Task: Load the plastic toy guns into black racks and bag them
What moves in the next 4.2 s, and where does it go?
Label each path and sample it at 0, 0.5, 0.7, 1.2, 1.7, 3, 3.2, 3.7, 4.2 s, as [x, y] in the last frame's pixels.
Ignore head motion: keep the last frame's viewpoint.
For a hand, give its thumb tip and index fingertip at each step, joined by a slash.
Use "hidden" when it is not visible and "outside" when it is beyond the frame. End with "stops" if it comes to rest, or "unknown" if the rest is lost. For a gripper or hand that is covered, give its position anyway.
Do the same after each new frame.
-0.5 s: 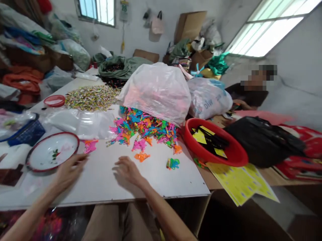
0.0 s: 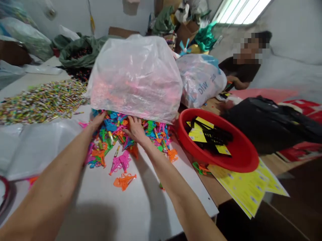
pile of colorful plastic toy guns: [123, 137] [119, 146] [119, 147] [119, 150] stops
black plastic rack: hidden hidden hidden hidden [210, 138] outside outside [108, 210] [107, 238]
small pink and blue toy gun: hidden hidden hidden hidden hidden hidden hidden [140, 164] [140, 204]
right hand: [121, 129]/[127, 117] [127, 146]/[131, 132] [164, 139]/[163, 133] [202, 141]/[197, 137] [202, 135]/[200, 130] outside/[185, 240] [136, 231]/[132, 216] [140, 164]/[142, 157] [151, 198]/[142, 193]

